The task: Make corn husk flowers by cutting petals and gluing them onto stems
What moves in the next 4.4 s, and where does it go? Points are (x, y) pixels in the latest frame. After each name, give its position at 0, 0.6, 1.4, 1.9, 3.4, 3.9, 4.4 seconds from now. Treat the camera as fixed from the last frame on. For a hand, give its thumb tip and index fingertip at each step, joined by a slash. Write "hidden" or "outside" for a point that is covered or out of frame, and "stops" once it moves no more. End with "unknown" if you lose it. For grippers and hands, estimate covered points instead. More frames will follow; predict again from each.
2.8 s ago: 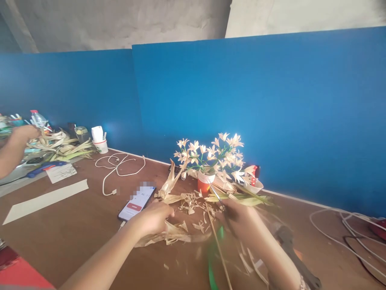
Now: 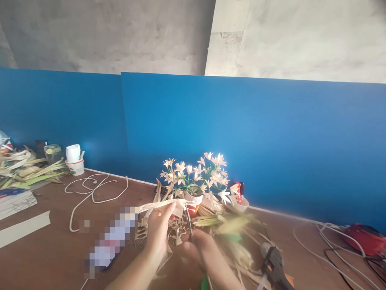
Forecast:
black-handled scissors: (192, 236) (191, 239) (191, 240) (190, 240) (189, 250) (190, 254) (188, 254)
dried corn husk: (168, 204) (171, 199) (174, 203) (173, 202) (170, 207) (170, 212) (170, 213)
left hand: (176, 203)/(175, 205) (180, 202)/(178, 204) (174, 200)/(173, 204) (173, 200)/(172, 202) (175, 210)/(172, 209) (177, 217)/(175, 218) (176, 222)/(175, 220)
right hand: (183, 243)/(183, 244) (184, 249)/(183, 250) (182, 246)/(184, 254) (181, 246)/(182, 256) (179, 266)/(180, 260) (181, 272)/(176, 255) unknown

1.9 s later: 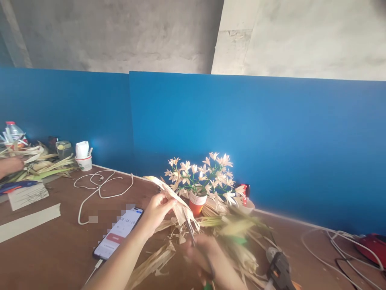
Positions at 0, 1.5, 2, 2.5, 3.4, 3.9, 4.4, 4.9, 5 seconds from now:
black-handled scissors: (194, 239) (193, 249) (194, 254) stops
dried corn husk: (177, 201) (174, 205) (174, 210) (174, 211) (176, 211) (176, 210) (176, 210) (176, 212) (174, 213)
left hand: (177, 199)/(176, 201) (179, 209)/(177, 208) (182, 215)/(180, 216) (181, 221)/(179, 219) (179, 216)/(180, 217) (180, 216)/(181, 218) (181, 217)/(181, 218) (179, 219)/(180, 213) (178, 220)/(179, 213)
right hand: (186, 245)/(186, 255) (183, 264)/(183, 259) (185, 271)/(180, 254) unknown

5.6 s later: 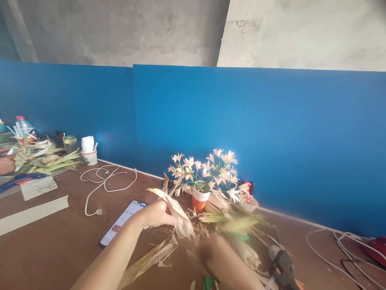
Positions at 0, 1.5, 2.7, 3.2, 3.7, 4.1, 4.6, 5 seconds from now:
black-handled scissors: (201, 240) hidden hidden hidden hidden (207, 224) (214, 220) (207, 229)
dried corn husk: (176, 209) (183, 207) (187, 208) (180, 202) (181, 207) (189, 213) (193, 216) (194, 217)
left hand: (175, 224)/(181, 218) (185, 211)/(177, 208) (187, 217)/(182, 210) (180, 206)/(181, 203) (181, 208)/(178, 206) (188, 228)/(191, 218) (193, 228)/(196, 221) (203, 226)/(197, 227)
right hand: (200, 267)/(201, 268) (204, 252)/(209, 259) (204, 248)/(205, 254) unknown

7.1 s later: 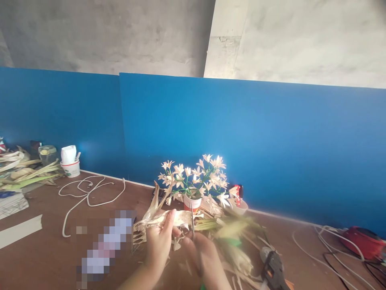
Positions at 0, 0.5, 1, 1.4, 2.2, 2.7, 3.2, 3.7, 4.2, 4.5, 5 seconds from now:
black-handled scissors: (194, 234) (191, 236) (187, 241) (189, 244) (190, 244) (190, 245) (190, 245) (190, 245) (190, 254) (189, 256) (189, 257)
dried corn husk: (172, 217) (168, 214) (163, 205) (165, 207) (166, 208) (167, 209) (167, 209) (169, 211) (168, 214) stops
left hand: (173, 212)/(177, 231) (172, 206)/(176, 227) (170, 199)/(167, 217) (173, 202)/(168, 215) (174, 202)/(168, 214) (174, 202)/(169, 211) (175, 204)/(171, 212) (177, 206)/(172, 216) (177, 211)/(168, 223) stops
right hand: (184, 236)/(185, 248) (180, 240)/(183, 252) (183, 252)/(180, 261) (182, 253)/(181, 259) (182, 253)/(183, 259) (180, 258)/(183, 261) (179, 261)/(185, 265) (180, 259)/(184, 265) (183, 269)/(194, 277) (187, 274)/(190, 280) (181, 277)/(187, 282)

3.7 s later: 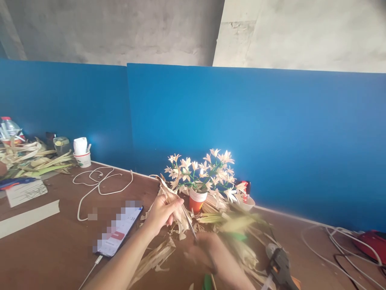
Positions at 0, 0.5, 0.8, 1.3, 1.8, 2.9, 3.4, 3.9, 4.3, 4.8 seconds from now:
black-handled scissors: (195, 237) (196, 245) (195, 246) (195, 248) (194, 250) (199, 237) hidden hidden hidden hidden
left hand: (183, 199)/(178, 208) (183, 204)/(174, 214) (185, 207)/(178, 217) (184, 205)/(177, 214) (185, 204)/(175, 216) (182, 201)/(170, 215) (181, 199)/(178, 209) stops
right hand: (186, 248)/(190, 255) (189, 259)/(200, 266) (193, 263)/(196, 269) (187, 265)/(193, 270) (190, 269)/(191, 272) (197, 258)/(199, 265) (196, 255)/(194, 261) (195, 255)/(191, 259) (196, 254)/(191, 255) (196, 253)/(189, 254)

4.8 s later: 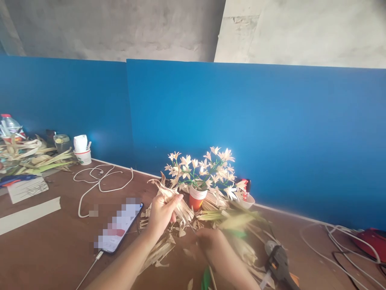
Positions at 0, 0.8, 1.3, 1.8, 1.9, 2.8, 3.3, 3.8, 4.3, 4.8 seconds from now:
black-handled scissors: hidden hidden hidden (206, 239) (204, 240) (202, 240) (201, 242) (200, 244) (199, 245) (200, 239)
dried corn husk: (175, 201) (176, 202) (175, 202) (173, 200) (173, 200) (176, 204) (179, 210) (179, 210) (179, 211) (175, 202)
left hand: (182, 195)/(177, 208) (181, 195)/(178, 211) (181, 195)/(177, 210) (180, 195)/(173, 205) (181, 196)/(174, 206) (183, 199)/(175, 209) (188, 204)/(179, 212) (189, 205)/(177, 215) (189, 207)/(179, 213) (181, 194)/(177, 202)
right hand: (195, 250)/(188, 250) (194, 248)/(190, 247) (190, 247)/(190, 249) (202, 258)/(204, 260) (200, 259)/(204, 263) (202, 259)/(206, 267) (195, 253)/(202, 264) (201, 258)/(201, 268) (199, 263)/(201, 267) (196, 259)/(197, 262)

